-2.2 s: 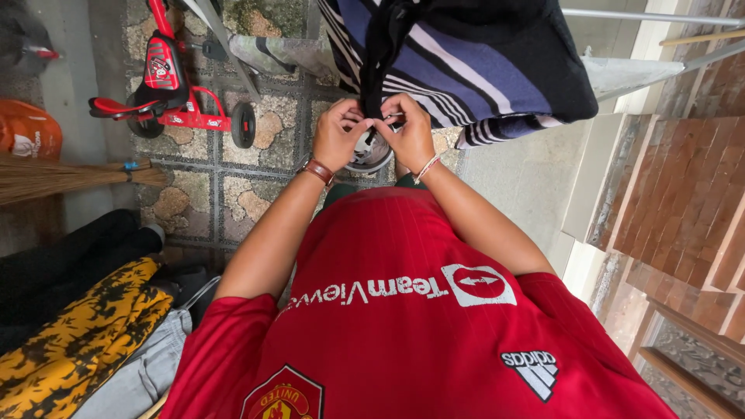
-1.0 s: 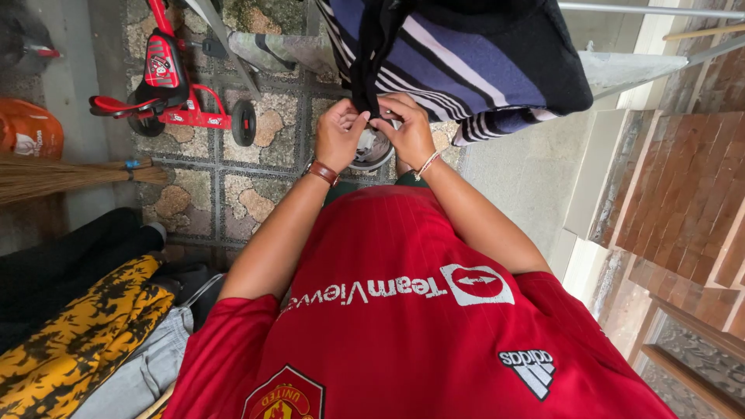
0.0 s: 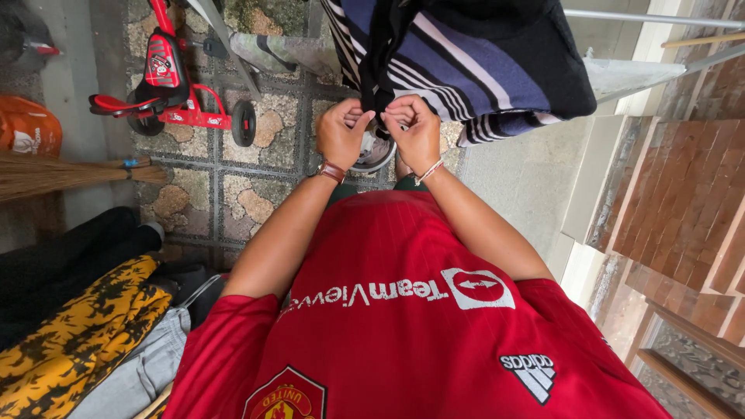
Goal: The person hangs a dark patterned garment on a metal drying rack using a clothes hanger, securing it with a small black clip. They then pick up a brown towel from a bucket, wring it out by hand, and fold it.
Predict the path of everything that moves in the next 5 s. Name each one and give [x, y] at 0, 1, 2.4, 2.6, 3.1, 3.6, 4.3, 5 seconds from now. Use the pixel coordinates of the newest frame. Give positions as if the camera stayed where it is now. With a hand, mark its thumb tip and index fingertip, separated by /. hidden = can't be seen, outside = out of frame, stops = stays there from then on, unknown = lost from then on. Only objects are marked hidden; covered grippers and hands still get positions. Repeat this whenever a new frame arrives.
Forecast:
black and purple striped cardigan on a hanger: [452, 64] [422, 16] [428, 19] [431, 25] [442, 40] [445, 33] [445, 46] [446, 46]
left hand: [372, 113]/[366, 109] [381, 94]/[370, 95] [380, 91]/[376, 94] [385, 96]/[382, 96] [387, 105]/[378, 99] [390, 98]/[383, 98] [363, 108]/[360, 104] [345, 134]/[337, 129]
right hand: [383, 114]/[391, 105] [390, 103]/[398, 90] [400, 93]/[403, 85] [390, 105]/[393, 94] [380, 109]/[388, 98] [394, 111]/[398, 106] [390, 133]/[393, 116] [397, 128]/[403, 119]

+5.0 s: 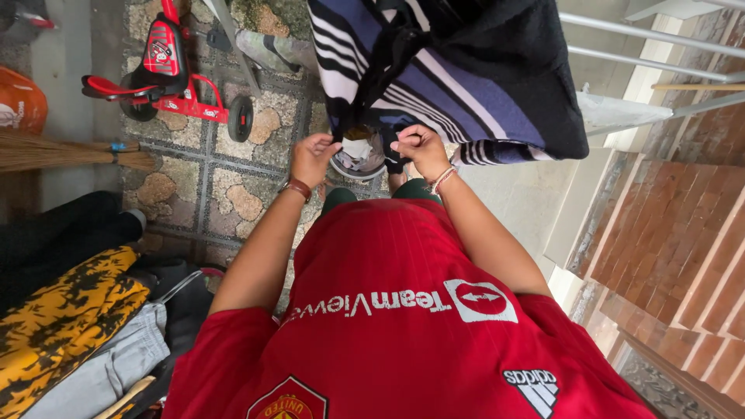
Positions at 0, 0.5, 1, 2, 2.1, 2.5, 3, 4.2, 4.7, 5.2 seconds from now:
black and purple striped cardigan on a hanger: [448, 70] [450, 73] [448, 70] [451, 73] [447, 73] [448, 74] [447, 74] [415, 37] [424, 1] [407, 11]
left hand: [341, 144]/[333, 138] [373, 143]/[362, 132] [369, 139]/[358, 131] [373, 138]/[368, 136] [374, 136]/[372, 137] [368, 132]/[371, 132] [368, 131]/[369, 135] [373, 122]/[370, 124] [406, 87]/[406, 98] [374, 81]/[379, 88]
right hand: [393, 144]/[400, 136] [378, 143]/[387, 129] [384, 141]/[390, 127] [378, 141]/[391, 131] [379, 141]/[390, 132] [376, 139]/[386, 135] [378, 137]/[380, 136] [502, 110]/[547, 38] [424, 85]/[420, 18] [446, 103]/[427, 37]

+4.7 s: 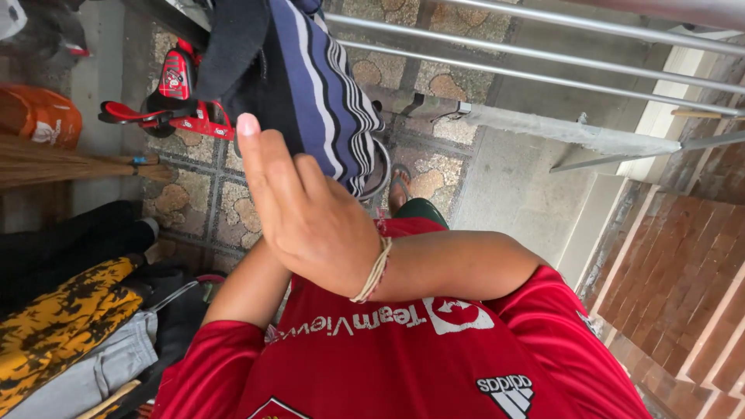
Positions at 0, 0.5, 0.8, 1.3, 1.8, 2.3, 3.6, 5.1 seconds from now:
black and purple striped cardigan on a hanger: [297, 87] [305, 85] [327, 100] [356, 112] [375, 134] [387, 131] [377, 127] [377, 132]
left hand: [308, 153]/[319, 158] [305, 134]/[315, 138] [334, 161]/[324, 163] [322, 162]/[315, 163] [326, 187]/[324, 165] [330, 185]/[315, 156] [333, 185]/[326, 173] [333, 178]/[331, 174]
right hand: [264, 178]/[245, 125] [309, 184]/[261, 137] [379, 142]/[368, 115] [334, 208]/[351, 185] [336, 183]/[337, 180] [342, 191]/[339, 182] [335, 190]/[337, 175] [325, 195]/[324, 186]

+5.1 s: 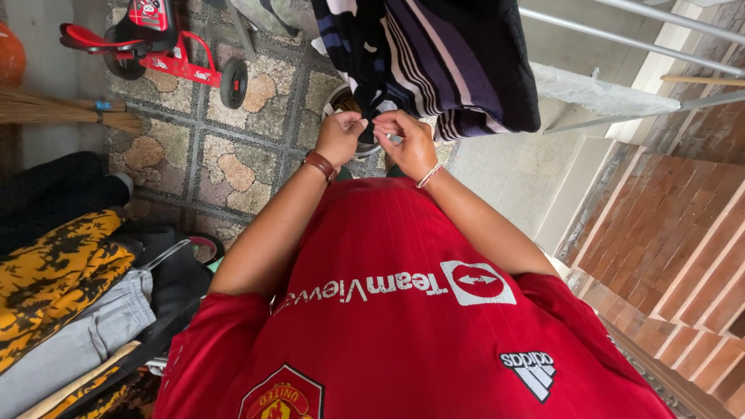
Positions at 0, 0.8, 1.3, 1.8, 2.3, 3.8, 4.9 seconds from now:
black and purple striped cardigan on a hanger: [428, 64] [428, 63] [426, 61] [429, 63] [445, 53] outside outside
left hand: [366, 120]/[362, 116] [365, 119]/[364, 118] [375, 126]/[372, 126] [362, 148]/[355, 142] [343, 69]/[329, 52] outside [334, 186]/[331, 184]
right hand: [375, 132]/[376, 121] [368, 133]/[367, 123] [380, 131]/[379, 118] [353, 124]/[380, 97] [358, 127]/[365, 110] outside [349, 114]/[333, 73]

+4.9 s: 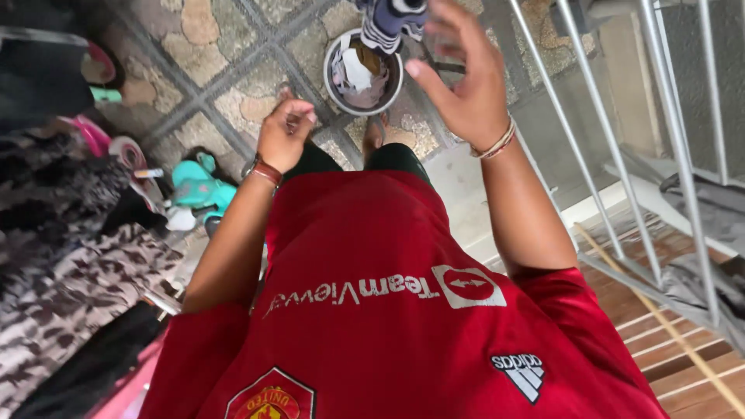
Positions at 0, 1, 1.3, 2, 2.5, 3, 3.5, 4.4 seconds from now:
brown cloth garment with white pockets: [369, 59] [369, 59] [345, 69] [350, 65] [343, 68] [351, 68] [319, 130] [240, 167]
left hand: [312, 116]/[311, 111] [316, 184]/[312, 181] [320, 170]/[318, 165] [328, 170]/[326, 165] [333, 177]/[328, 171] [348, 166]/[346, 159] [288, 129]/[321, 130] [235, 212]/[221, 187]
right hand: [408, 61]/[431, 4] [392, 139]/[396, 128] [363, 88]/[362, 72] [374, 67]/[382, 67] [379, 76]/[384, 77] [393, 77]/[398, 76] [329, 204]/[344, 208] [372, 167]/[372, 141]

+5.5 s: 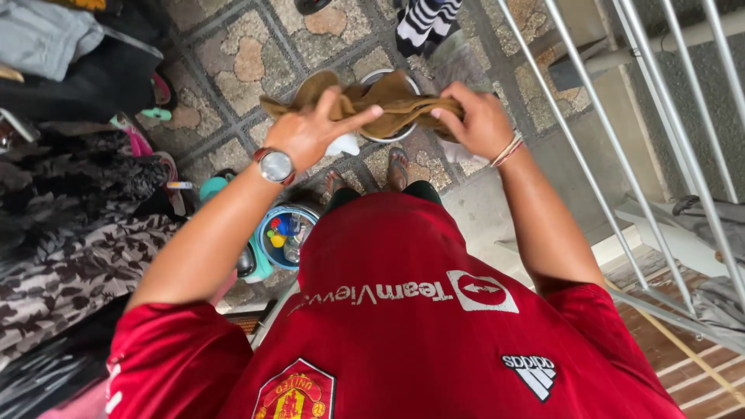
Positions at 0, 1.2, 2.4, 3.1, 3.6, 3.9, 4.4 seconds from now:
brown cloth garment with white pockets: [367, 109] [398, 114] [393, 122] [418, 82] [410, 95] [398, 118] [380, 117]
left hand: [329, 124]/[374, 108] [335, 127]/[373, 129] [342, 115]/[352, 102] [399, 128]/[402, 102] [381, 122]/[392, 108] [372, 140]/[389, 125] [332, 120]/[353, 117]
right hand: [433, 114]/[436, 101] [469, 124]/[426, 135] [469, 124]/[424, 144] [416, 103]/[425, 68] [397, 114]/[403, 95] [421, 136]/[405, 113] [408, 128]/[420, 109]

